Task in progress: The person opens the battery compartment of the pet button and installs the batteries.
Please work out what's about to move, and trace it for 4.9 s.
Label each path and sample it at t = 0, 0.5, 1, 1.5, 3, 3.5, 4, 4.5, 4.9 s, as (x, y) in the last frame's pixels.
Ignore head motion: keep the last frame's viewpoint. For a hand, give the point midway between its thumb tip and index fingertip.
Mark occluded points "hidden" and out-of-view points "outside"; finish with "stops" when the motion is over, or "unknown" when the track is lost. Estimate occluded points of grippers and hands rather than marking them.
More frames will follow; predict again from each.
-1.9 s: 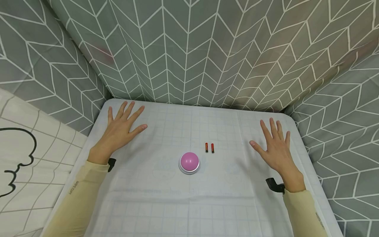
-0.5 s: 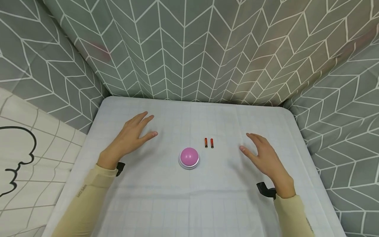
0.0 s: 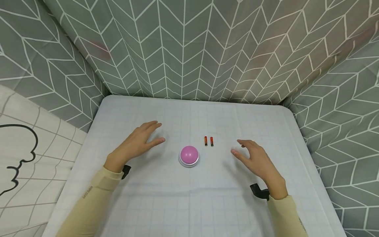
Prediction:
left hand: (160, 133) (168, 142) (177, 149) (186, 156) (190, 155) (192, 156) (194, 155) stops
right hand: (235, 147) (226, 153) (216, 158) (205, 161) (201, 158) stops

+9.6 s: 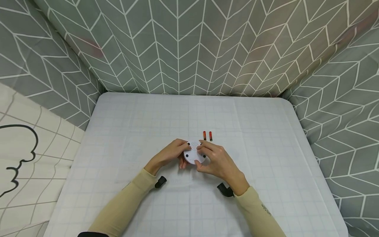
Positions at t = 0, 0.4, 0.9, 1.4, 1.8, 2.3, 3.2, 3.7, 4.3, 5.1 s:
white battery compartment cover: (195, 157) (197, 158) (196, 159) (196, 173) (195, 203) stops
right hand: (198, 159) (199, 160) (198, 160) (201, 155) (199, 153) (196, 170) (189, 205) (191, 205) (191, 206) (195, 203)

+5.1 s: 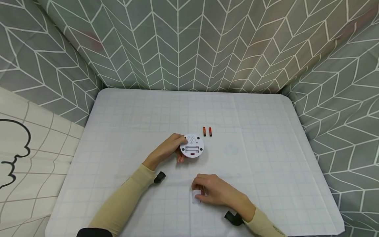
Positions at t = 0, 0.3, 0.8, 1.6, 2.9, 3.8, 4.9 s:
white battery compartment cover: (196, 194) (200, 188) (207, 173) (223, 148) (213, 145) stops
right hand: (193, 196) (199, 190) (207, 175) (223, 149) (210, 148) (214, 134) (214, 134)

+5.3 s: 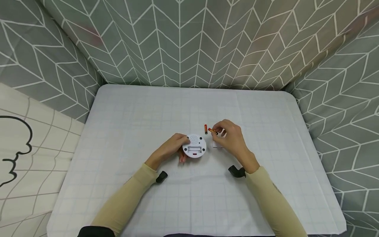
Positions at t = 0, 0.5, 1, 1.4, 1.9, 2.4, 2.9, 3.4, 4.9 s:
red and black battery: (213, 131) (203, 143) (199, 149) (197, 150) stops
right hand: (213, 133) (202, 146) (198, 151) (196, 152) (194, 152) (200, 150) stops

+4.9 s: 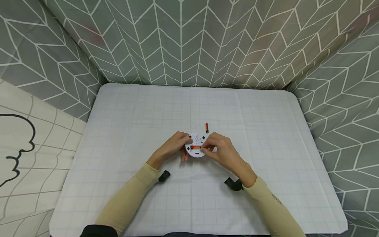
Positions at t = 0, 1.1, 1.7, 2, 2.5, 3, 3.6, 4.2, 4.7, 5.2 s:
red and black battery: (207, 128) (207, 128) (207, 128) (207, 128) (206, 129) (209, 132) (208, 137) (197, 146) stops
right hand: (202, 151) (208, 139) (210, 133) (210, 129) (205, 130) (206, 134) (206, 140) (195, 148) (190, 150) (190, 150)

